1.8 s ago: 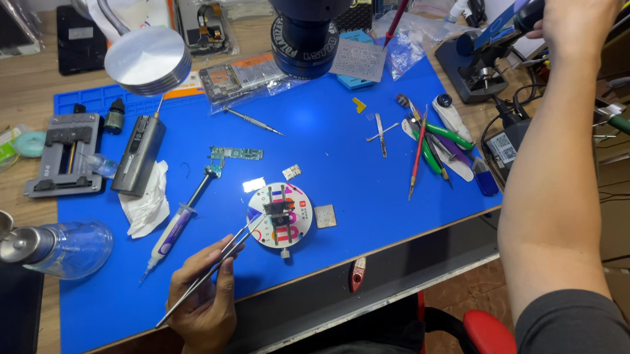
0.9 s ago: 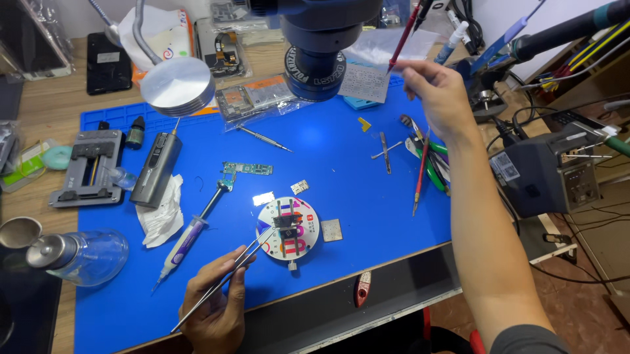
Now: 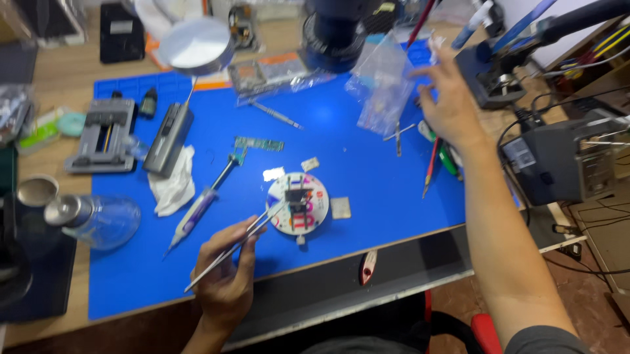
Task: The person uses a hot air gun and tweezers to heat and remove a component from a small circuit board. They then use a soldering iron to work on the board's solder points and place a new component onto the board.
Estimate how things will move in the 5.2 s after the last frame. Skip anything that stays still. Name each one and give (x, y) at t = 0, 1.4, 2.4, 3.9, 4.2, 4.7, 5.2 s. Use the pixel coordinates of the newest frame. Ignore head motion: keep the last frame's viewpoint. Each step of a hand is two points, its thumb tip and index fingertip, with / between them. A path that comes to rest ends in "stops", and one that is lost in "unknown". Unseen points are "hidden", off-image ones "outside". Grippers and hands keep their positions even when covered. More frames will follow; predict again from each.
metal tweezers: (232, 249) (347, 258) (336, 254) (386, 180) (380, 173) (381, 181) (380, 180)
tiny black chip: hidden hidden (296, 209) (327, 167) (327, 161) (324, 170) (321, 173)
left hand: (252, 244)/(244, 232) (252, 225)/(246, 205) (252, 227)/(248, 208) (251, 228)/(249, 209) (289, 240)/(255, 201) (320, 228)/(263, 183) (318, 231)/(266, 190)
right hand: (421, 89)/(413, 84) (322, 244)/(322, 235) (316, 240)/(312, 234) (370, 177)/(366, 169) (365, 169)/(363, 161) (363, 175)/(360, 170) (358, 175)/(356, 171)

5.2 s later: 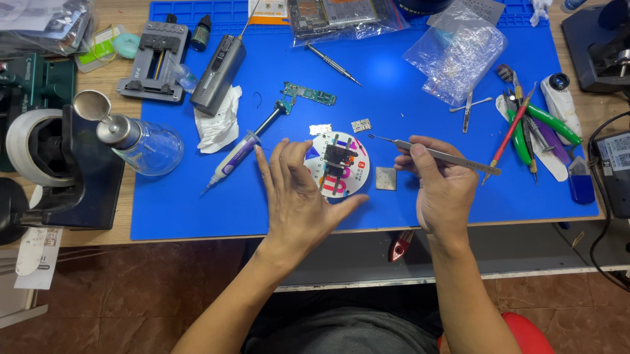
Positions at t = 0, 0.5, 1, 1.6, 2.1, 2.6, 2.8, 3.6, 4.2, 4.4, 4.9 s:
metal tweezers: (438, 154) (426, 122) (422, 119) (423, 121) (428, 125) (419, 143) (418, 180) (385, 245) (423, 203) (426, 181) (438, 159)
round white circuit board holder: (337, 165) (330, 185) (330, 182) (329, 181) (330, 181) (329, 180) stops
green phone motherboard: (340, 155) (335, 177) (336, 175) (335, 172) (335, 170) (335, 170) (335, 170) (334, 172) (344, 164) (355, 156) (370, 149)
tiny black chip: (371, 136) (364, 125) (364, 126) (363, 125) hidden hidden hidden hidden hidden hidden hidden
left hand: (356, 198)/(311, 144) (339, 221)/(309, 157) (338, 222)/(308, 153) (327, 225)/(297, 155) (308, 217)/(296, 167) (301, 201)/(294, 193) (300, 203)/(294, 195) (296, 205)/(286, 200) (295, 201)/(289, 195) stops
right hand: (414, 144)/(412, 139) (399, 120)/(396, 115) (392, 119)/(390, 115) (394, 120)/(391, 115) (402, 121)/(399, 115) (405, 138)/(397, 128) (409, 189)/(405, 151) (371, 234)/(372, 225) (416, 186)/(406, 184) (428, 169)/(418, 167) (441, 148)/(431, 146)

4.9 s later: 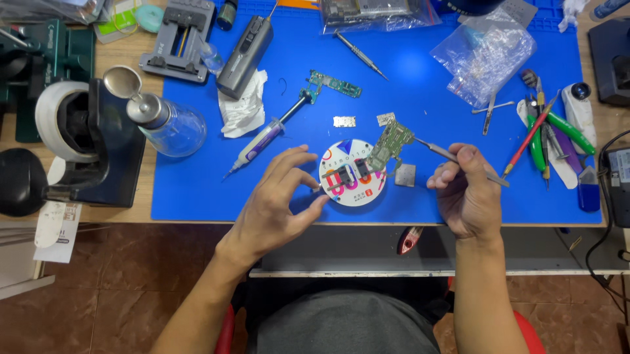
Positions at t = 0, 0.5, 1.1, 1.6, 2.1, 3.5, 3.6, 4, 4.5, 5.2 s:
metal tweezers: (460, 161) (453, 165) (451, 168) (450, 168) (449, 168) (439, 150) (438, 150) (435, 147) stops
green phone motherboard: (390, 146) (380, 156) (377, 156) (376, 155) (374, 155) (366, 166) (366, 166) (362, 165) (363, 160) (362, 158)
left hand: (325, 195)/(316, 183) (324, 196)/(312, 190) (326, 190)/(315, 189) (325, 191)/(314, 183) (321, 197)/(316, 187) (355, 209)/(322, 141) (355, 210)/(322, 141) (366, 208)/(328, 132) (363, 212)/(336, 131) (340, 194)/(322, 172)
right hand: (464, 151)/(453, 149) (454, 154)/(442, 154) (449, 155)/(438, 156) (448, 156)/(437, 156) (448, 156)/(436, 156) (431, 139)/(419, 145) (430, 139)/(419, 145) (423, 137)/(413, 145) (418, 133)/(408, 141) (417, 137)/(407, 144)

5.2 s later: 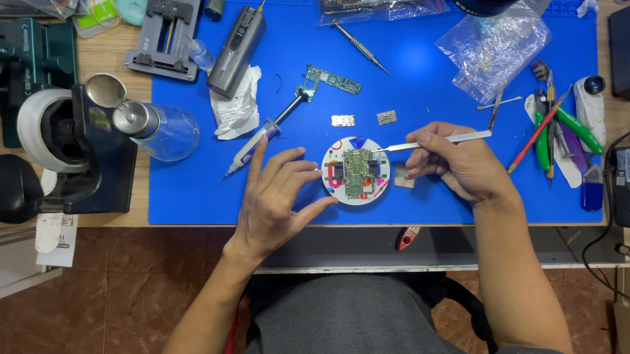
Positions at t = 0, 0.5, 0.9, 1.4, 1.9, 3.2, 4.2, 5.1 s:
metal tweezers: (433, 142) (452, 151) (441, 150) (448, 149) (436, 133) (486, 181) (444, 115) (464, 160)
green phone motherboard: (358, 172) (354, 173) (354, 173) (354, 173) (354, 173) (354, 173) (370, 176) (374, 137)
left hand: (337, 198)/(318, 176) (331, 194)/(319, 172) (325, 191)/(318, 171) (315, 190)/(314, 176) (319, 187)/(317, 168) stops
right hand: (417, 135)/(407, 141) (439, 153)/(433, 146) (416, 160)/(411, 146) (421, 156)/(418, 147) (426, 132)/(423, 128) (471, 179)/(485, 165) (434, 115)/(439, 105) (462, 149)/(473, 154)

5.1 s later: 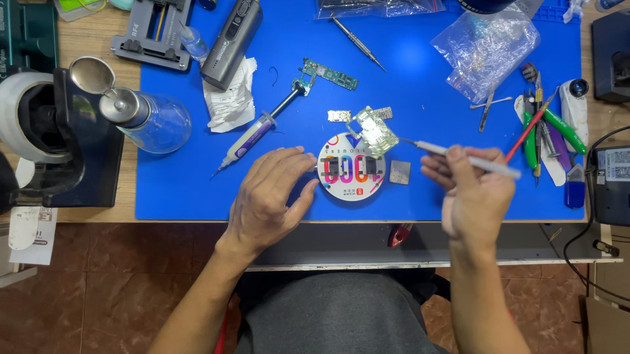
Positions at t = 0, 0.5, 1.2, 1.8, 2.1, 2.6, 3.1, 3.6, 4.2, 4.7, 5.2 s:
metal tweezers: (460, 156) (431, 208) (446, 166) (436, 151) (425, 137) (425, 137) (424, 137) (424, 135) (424, 134) (423, 132) (432, 133)
green phone motherboard: (374, 131) (364, 164) (362, 166) (360, 167) (355, 163) stops
left hand: (318, 181)/(318, 160) (319, 181)/(319, 158) (319, 179)/(318, 160) (318, 180)/(319, 159) (317, 178)/(316, 157) (317, 177)/(315, 157) (313, 173)/(312, 158) stops
right hand: (458, 145)/(468, 151) (420, 198)/(437, 201) (439, 160)/(449, 160) (431, 144)/(439, 144) (419, 132)/(427, 131) (418, 131)/(425, 129) (417, 132)/(424, 130) (416, 129)/(422, 128) (415, 127)/(421, 126) (415, 125)/(423, 124) (426, 128)/(434, 126)

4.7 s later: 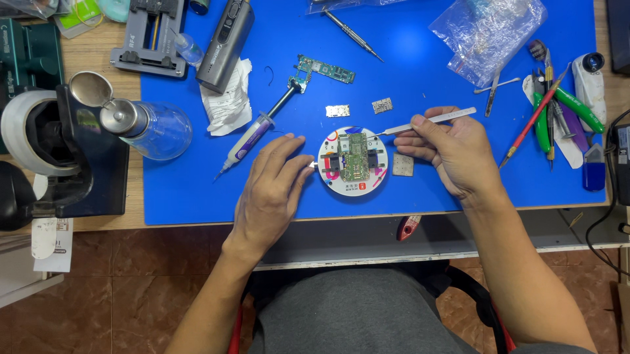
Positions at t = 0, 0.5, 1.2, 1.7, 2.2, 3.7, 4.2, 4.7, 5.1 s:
metal tweezers: (423, 122) (432, 122) (398, 238) (400, 235) (418, 252) (407, 156) (406, 152) (444, 134) (426, 157)
square metal shield plate: (403, 164) (403, 164) (403, 164) (403, 164) (403, 164) (374, 165) stops
right hand: (414, 115)/(423, 113) (425, 117)/(435, 115) (389, 237)/(376, 230) (393, 237)/(376, 229) (403, 250)/(403, 239) (375, 181)/(373, 149) (381, 190)/(381, 144) (431, 140)/(425, 127) (416, 158)/(411, 144)

